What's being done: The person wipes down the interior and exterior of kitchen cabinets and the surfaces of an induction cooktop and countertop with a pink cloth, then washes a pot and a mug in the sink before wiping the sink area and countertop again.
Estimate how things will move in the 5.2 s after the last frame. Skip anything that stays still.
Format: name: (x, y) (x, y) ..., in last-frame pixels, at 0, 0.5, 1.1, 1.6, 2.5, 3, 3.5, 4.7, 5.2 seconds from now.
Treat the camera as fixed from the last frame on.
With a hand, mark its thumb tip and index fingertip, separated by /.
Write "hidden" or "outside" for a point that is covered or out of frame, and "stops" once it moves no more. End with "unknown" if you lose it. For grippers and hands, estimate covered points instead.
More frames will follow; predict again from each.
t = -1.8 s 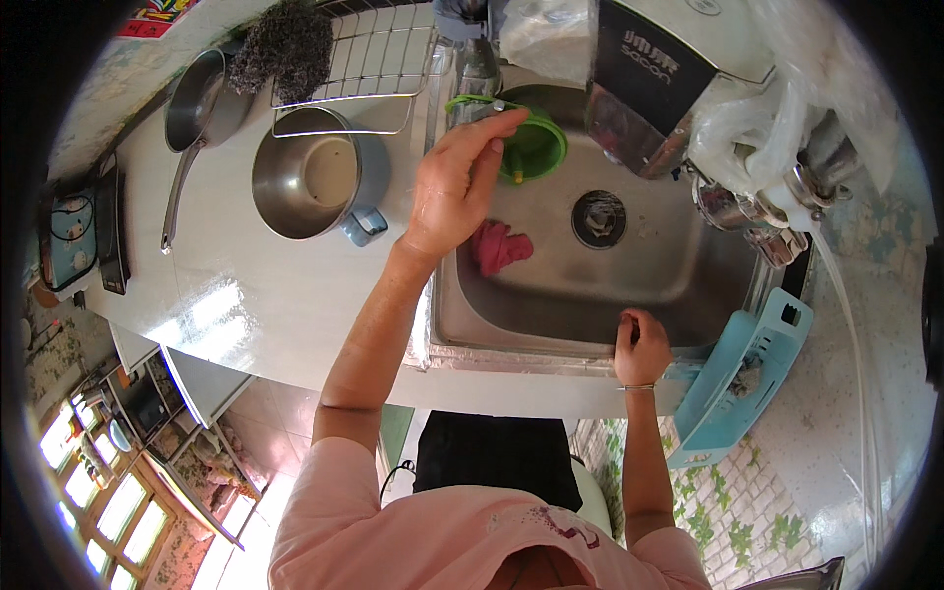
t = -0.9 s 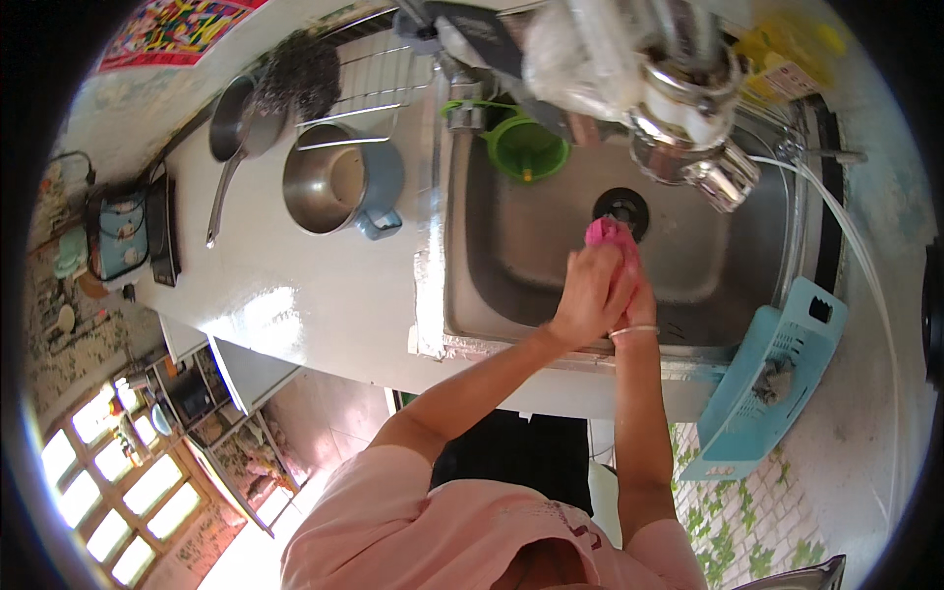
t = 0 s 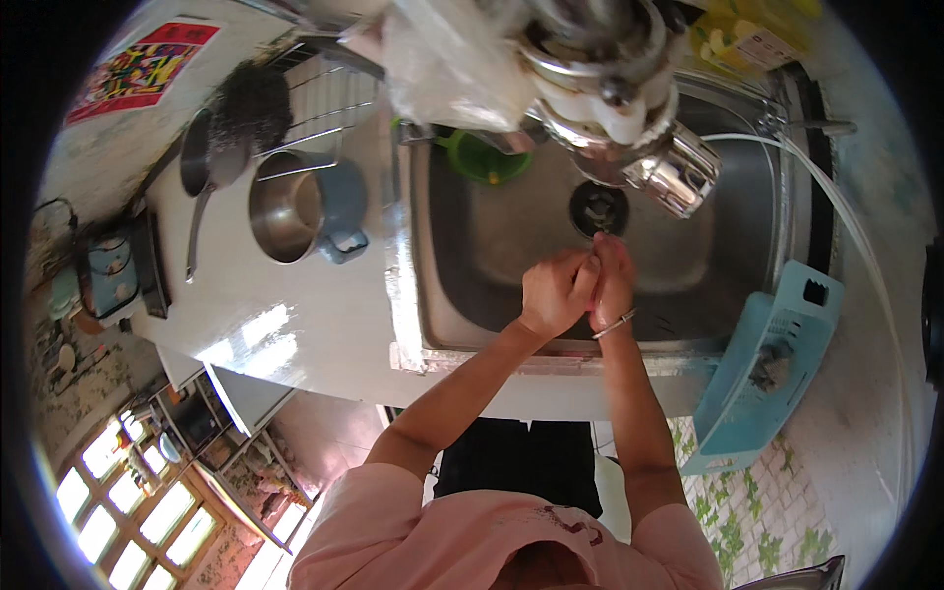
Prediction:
pink cloth: (594, 288) (518, 253) (518, 253) (518, 253) (564, 256) (589, 215) (566, 179) (528, 190) (557, 237)
blue steel mug: (307, 208) (304, 214) (598, 237) (593, 193) (616, 203) (590, 206) (586, 210) (573, 250) (562, 259)
left hand: (593, 265)/(586, 271) (288, 248)/(288, 245) (481, 235)/(458, 199) (423, 138)/(422, 132) (548, 247)/(564, 225) (585, 226)/(581, 210) (548, 205)/(558, 195) (545, 233)/(552, 223) (547, 209)/(567, 208)
right hand: (601, 235)/(597, 252) (502, 299)/(507, 289) (597, 283)/(592, 295) (602, 234)/(602, 263) (607, 241)/(621, 257) (601, 239)/(612, 253) (593, 243)/(606, 253) (577, 252)/(598, 271) (593, 247)/(596, 271)

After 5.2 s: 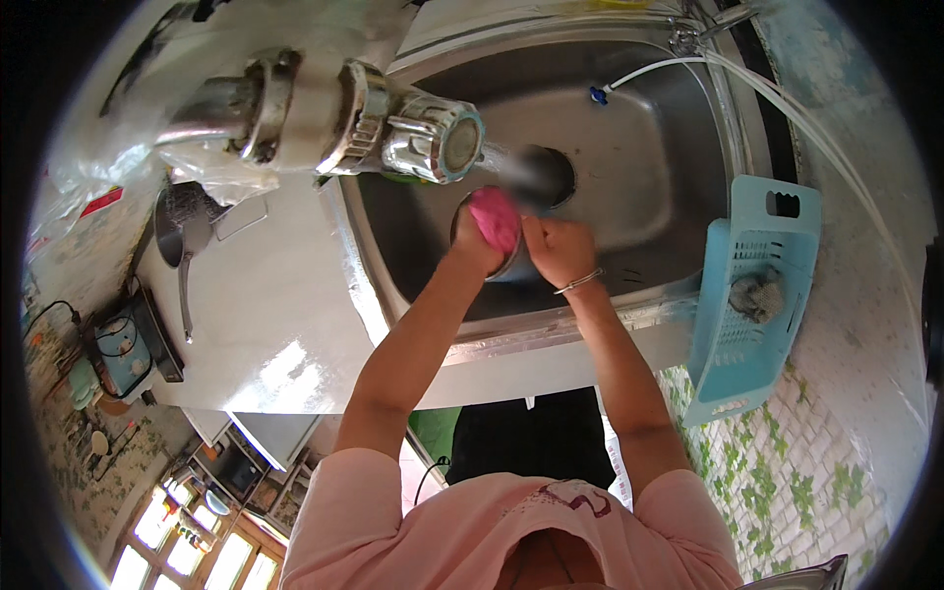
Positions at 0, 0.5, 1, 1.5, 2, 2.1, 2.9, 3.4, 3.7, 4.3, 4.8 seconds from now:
pink cloth: (496, 218) (471, 156) (516, 146) (485, 227) (440, 298) (436, 301) hidden hidden hidden (512, 174) (522, 225)
blue steel mug: (496, 240) (532, 192) (530, 205) (490, 161) (497, 174) (509, 188) (523, 343) (128, 273) (151, 251) stops
left hand: (477, 194)/(496, 187) (457, 138)/(464, 120) (504, 157)/(498, 140) (474, 208)/(504, 197) (448, 291)/(441, 285) (440, 291)/(437, 288) (471, 276)/(469, 272) (480, 273)/(481, 263) (472, 273)/(471, 257) (561, 193)/(551, 166) (507, 175)/(504, 189)
right hand: (520, 219)/(534, 241) (586, 180)/(572, 209) (581, 195)/(586, 229) (542, 179)/(531, 209) (530, 160)/(525, 178) (522, 170)/(541, 181) (477, 303)/(534, 300) (115, 292)/(131, 293) (200, 289)/(189, 265) (553, 168)/(527, 163) (519, 181)/(507, 166)

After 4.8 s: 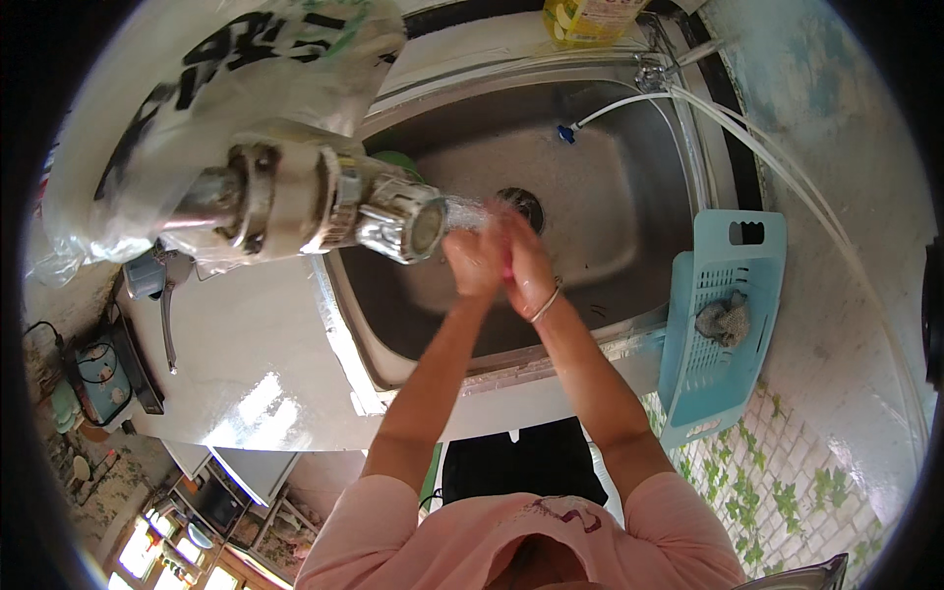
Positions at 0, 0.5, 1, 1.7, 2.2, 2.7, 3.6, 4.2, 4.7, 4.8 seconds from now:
pink cloth: (509, 265) (508, 272) (504, 316) (494, 412) (432, 548) (292, 518) (216, 214) (316, 405) stops
left hand: (496, 217)/(493, 230) (518, 283)/(509, 268) (479, 272)/(487, 275) (496, 374)/(495, 316) (384, 488)/(386, 474) (258, 486)/(259, 470) (285, 144)/(262, 131) (346, 399)/(310, 385) (301, 367)/(274, 395) (298, 352)/(261, 379)
right hand: (507, 224)/(496, 208) (515, 227)/(508, 251) (476, 257)/(480, 276) (526, 395)/(524, 362) (581, 514)/(565, 497) (375, 514)/(353, 501) (554, 446)/(553, 441) (569, 414)/(572, 404) (583, 426)/(585, 415) (580, 426)/(582, 416)

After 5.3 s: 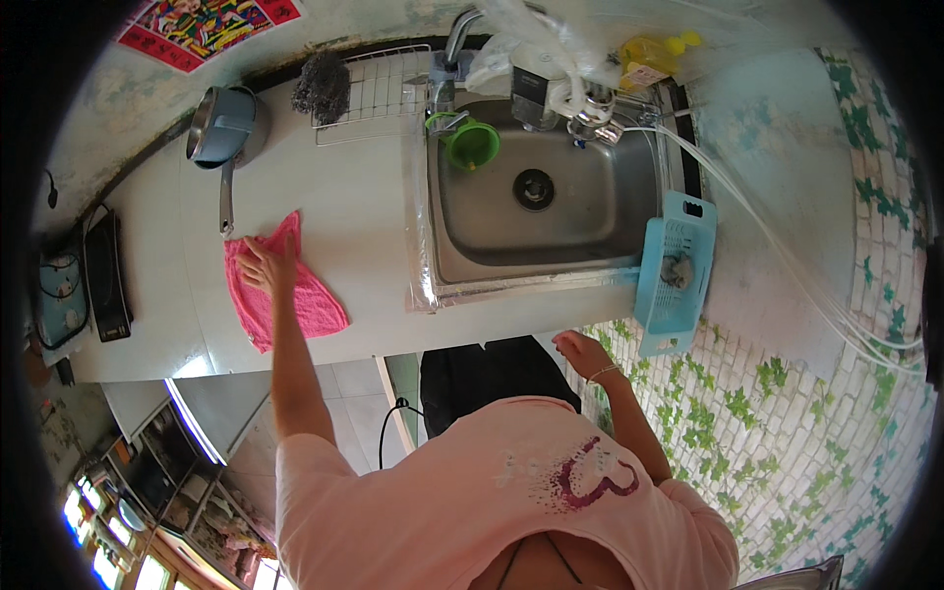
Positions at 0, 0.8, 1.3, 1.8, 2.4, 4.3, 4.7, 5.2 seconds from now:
left hand: (287, 236)/(242, 237) (404, 292)/(382, 269) (412, 284)/(390, 260) stops
right hand: (561, 342)/(559, 340) (595, 218)/(602, 218) (580, 196)/(584, 177) (558, 211)/(553, 185) (563, 170)/(551, 148) (562, 199)/(554, 177) (558, 211)/(547, 191) (542, 201)/(544, 188)

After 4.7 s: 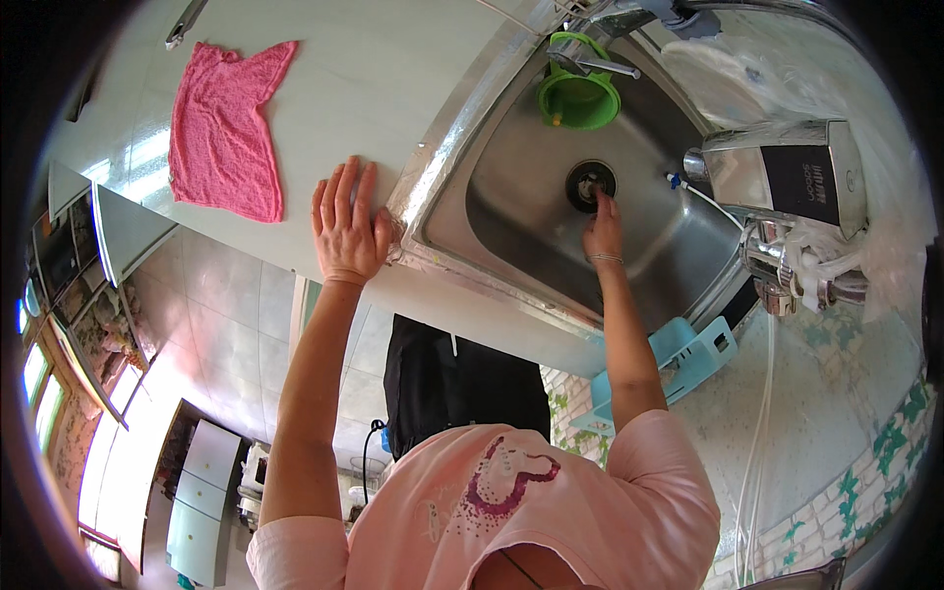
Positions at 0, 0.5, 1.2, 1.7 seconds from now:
metal sink drain strainer: (590, 187) (590, 186) (627, 256) (366, 389)
left hand: (378, 210)/(370, 165) (379, 207)/(372, 164) (383, 209)/(370, 176) (276, 542)/(273, 545)
right hand: (598, 216)/(603, 189) (590, 193)/(602, 182) (640, 240)/(659, 234) (399, 346)/(405, 338)

